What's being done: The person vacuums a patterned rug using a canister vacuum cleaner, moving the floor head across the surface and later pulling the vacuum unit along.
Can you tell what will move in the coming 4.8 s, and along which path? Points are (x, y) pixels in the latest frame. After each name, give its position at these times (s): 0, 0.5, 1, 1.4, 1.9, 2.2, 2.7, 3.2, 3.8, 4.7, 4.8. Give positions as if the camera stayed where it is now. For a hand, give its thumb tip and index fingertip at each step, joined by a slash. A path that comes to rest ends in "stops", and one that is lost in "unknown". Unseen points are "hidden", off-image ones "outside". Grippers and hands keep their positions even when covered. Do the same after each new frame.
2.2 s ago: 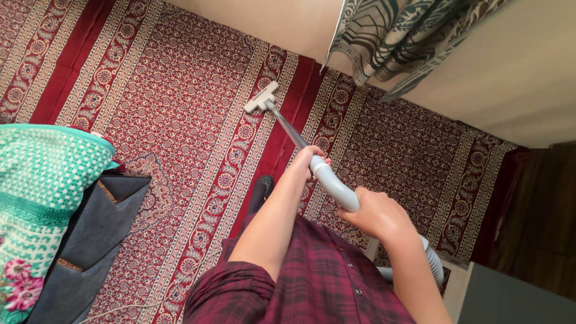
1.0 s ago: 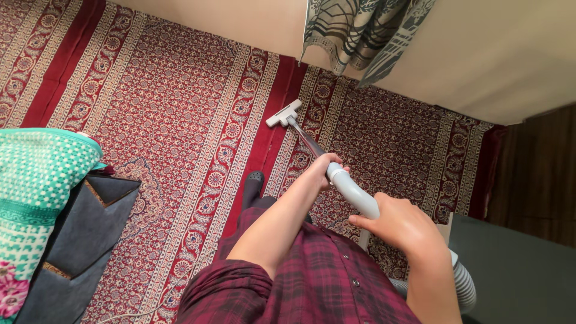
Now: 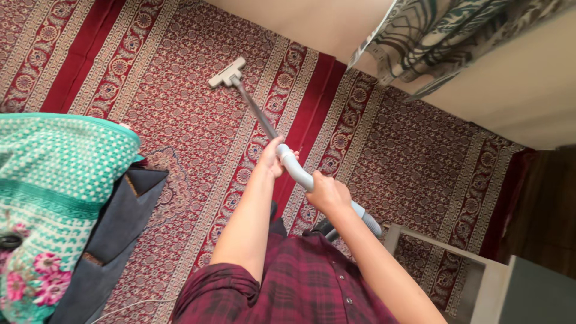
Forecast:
grey vacuum wand with floor head and hose: (274, 138) (268, 135) (264, 127) (267, 130) (286, 145) (305, 158) (351, 195) (390, 234) (387, 232) (348, 200) (352, 203)
left hand: (281, 135)/(288, 145) (282, 135)/(283, 141) (275, 126)/(283, 137) (276, 126)/(284, 134) (298, 136)/(302, 144) (315, 148)/(320, 156) (357, 181)/(360, 188) (396, 217)/(398, 223) (401, 221)/(394, 220) (355, 195)/(354, 198) (358, 199)/(358, 204)
right hand: (307, 193)/(317, 181) (293, 194)/(314, 192) (294, 184)/(317, 192) (290, 179)/(304, 191) (318, 195)/(333, 204) (344, 214)/(356, 225) (407, 268)/(412, 276) outside outside (369, 281)/(386, 291) (373, 288)/(391, 296)

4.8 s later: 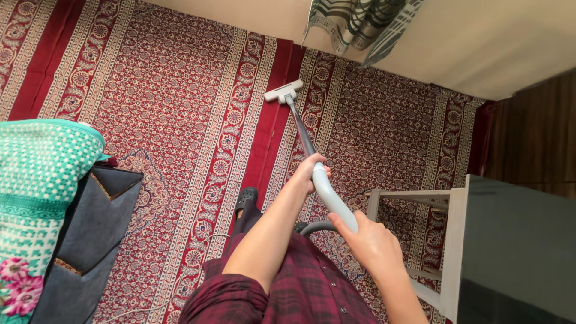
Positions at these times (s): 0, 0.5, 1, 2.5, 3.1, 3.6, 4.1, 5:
grey vacuum wand with floor head and hose: (312, 155) (297, 153) (312, 161) (322, 167) (307, 162) (356, 184) (289, 150) (185, 116)
left hand: (324, 157)/(325, 164) (309, 153)/(309, 157) (326, 161)/(325, 165) (338, 169)/(338, 174) (321, 162)/(321, 166) (373, 183)/(375, 188) (307, 145)/(311, 150) (209, 115)/(216, 121)
right hand: (332, 218)/(354, 229) (326, 215)/(346, 226) (343, 220)/(360, 236) (351, 233)/(366, 252) (338, 223)/(352, 237) (420, 265)/(427, 272) (347, 211)/(364, 217) (202, 143)/(233, 147)

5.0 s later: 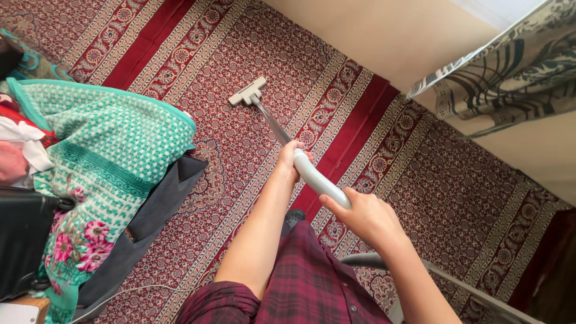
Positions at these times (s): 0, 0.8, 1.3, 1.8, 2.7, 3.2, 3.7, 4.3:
grey vacuum wand with floor head and hose: (291, 146) (290, 150) (294, 151) (318, 174) (370, 186) (387, 194) (411, 210) (434, 237)
left hand: (302, 142)/(304, 148) (302, 145)/(301, 149) (299, 148)/(304, 153) (267, 199)/(273, 199) (262, 232)/(265, 229) (265, 231)/(267, 228) (273, 224)/(276, 220) (278, 221)/(281, 219)
right hand: (324, 200)/(343, 206) (321, 208)/(342, 216) (334, 212)/(356, 217) (361, 214)/(380, 207) (429, 221)/(444, 211) (454, 231)/(469, 219) (484, 253)/(498, 240) (520, 298)/(536, 289)

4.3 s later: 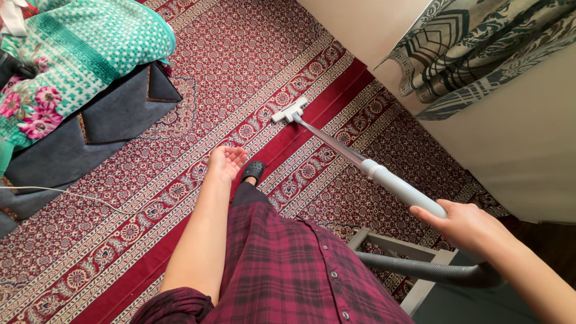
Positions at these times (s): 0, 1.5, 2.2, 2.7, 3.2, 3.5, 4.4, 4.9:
grey vacuum wand with floor head and hose: (360, 162) (355, 204) (241, 87) (250, 84) (255, 100) (266, 114) (302, 142) (312, 171)
left hand: (232, 149)/(235, 149) (375, 205)/(374, 206) (226, 131)/(230, 133) (209, 126)/(216, 129) (218, 140)/(226, 143) (229, 147)/(237, 150) (279, 147)/(282, 155) (319, 164)/(320, 171)
right hand: (414, 210)/(434, 217) (448, 304)/(462, 282) (273, 128)/(295, 129) (282, 120)/(301, 128) (283, 138)/(304, 145) (296, 153)/(318, 159) (340, 188)/(359, 190) (350, 232)/(374, 236)

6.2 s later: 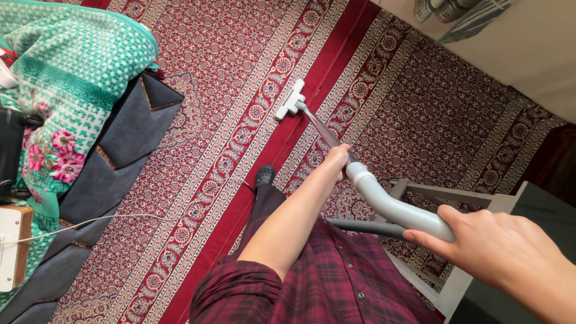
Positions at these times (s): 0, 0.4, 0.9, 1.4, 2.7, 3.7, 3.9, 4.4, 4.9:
grey vacuum wand with floor head and hose: (346, 157) (347, 162) (350, 173) (350, 182) (331, 196) (206, 142) (202, 156) (229, 241) (213, 187)
left hand: (348, 144)/(347, 150) (348, 147)/(349, 152) (352, 155)/(354, 163) (352, 162)/(354, 169) (344, 178)/(343, 183) (233, 155)/(232, 159) (231, 168)/(230, 171) (249, 247)/(249, 254) (241, 190)/(241, 192)
right hand: (412, 237)/(452, 232) (411, 243)/(450, 239) (411, 264)/(452, 259) (412, 287)/(453, 282) outside/(435, 314) (151, 223)/(181, 236) (136, 247)/(169, 259) outside (146, 283)/(171, 290)

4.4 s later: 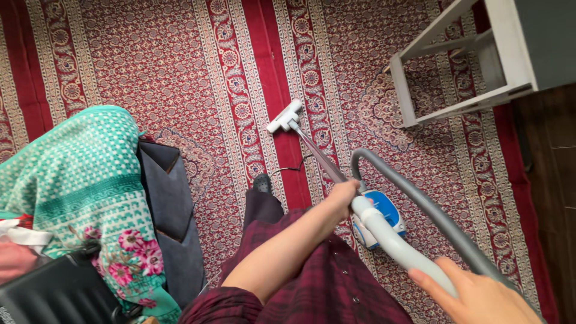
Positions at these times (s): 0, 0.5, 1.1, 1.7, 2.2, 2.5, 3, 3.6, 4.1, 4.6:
grey vacuum wand with floor head and hose: (347, 187) (300, 163) (298, 167) (280, 162) (299, 215) (298, 235) (279, 198) (298, 262) (287, 216) (277, 180)
left hand: (360, 182)/(363, 189) (309, 160)/(308, 163) (309, 164)/(308, 169) (286, 148)/(292, 159) (300, 193)/(305, 200) (301, 219)/(310, 225) (268, 198)/(271, 196) (287, 208)/(299, 213) (296, 195)/(297, 196) (284, 161)/(287, 166)
right hand: (453, 302)/(413, 276) (340, 239)/(354, 236) (332, 245)/(337, 258) (289, 228)/(295, 239) (319, 297)/(324, 305) (315, 320)/(320, 322) (286, 241)/(294, 247) (315, 316)/(326, 319) (299, 299)/(307, 298) (286, 243)/(293, 251)

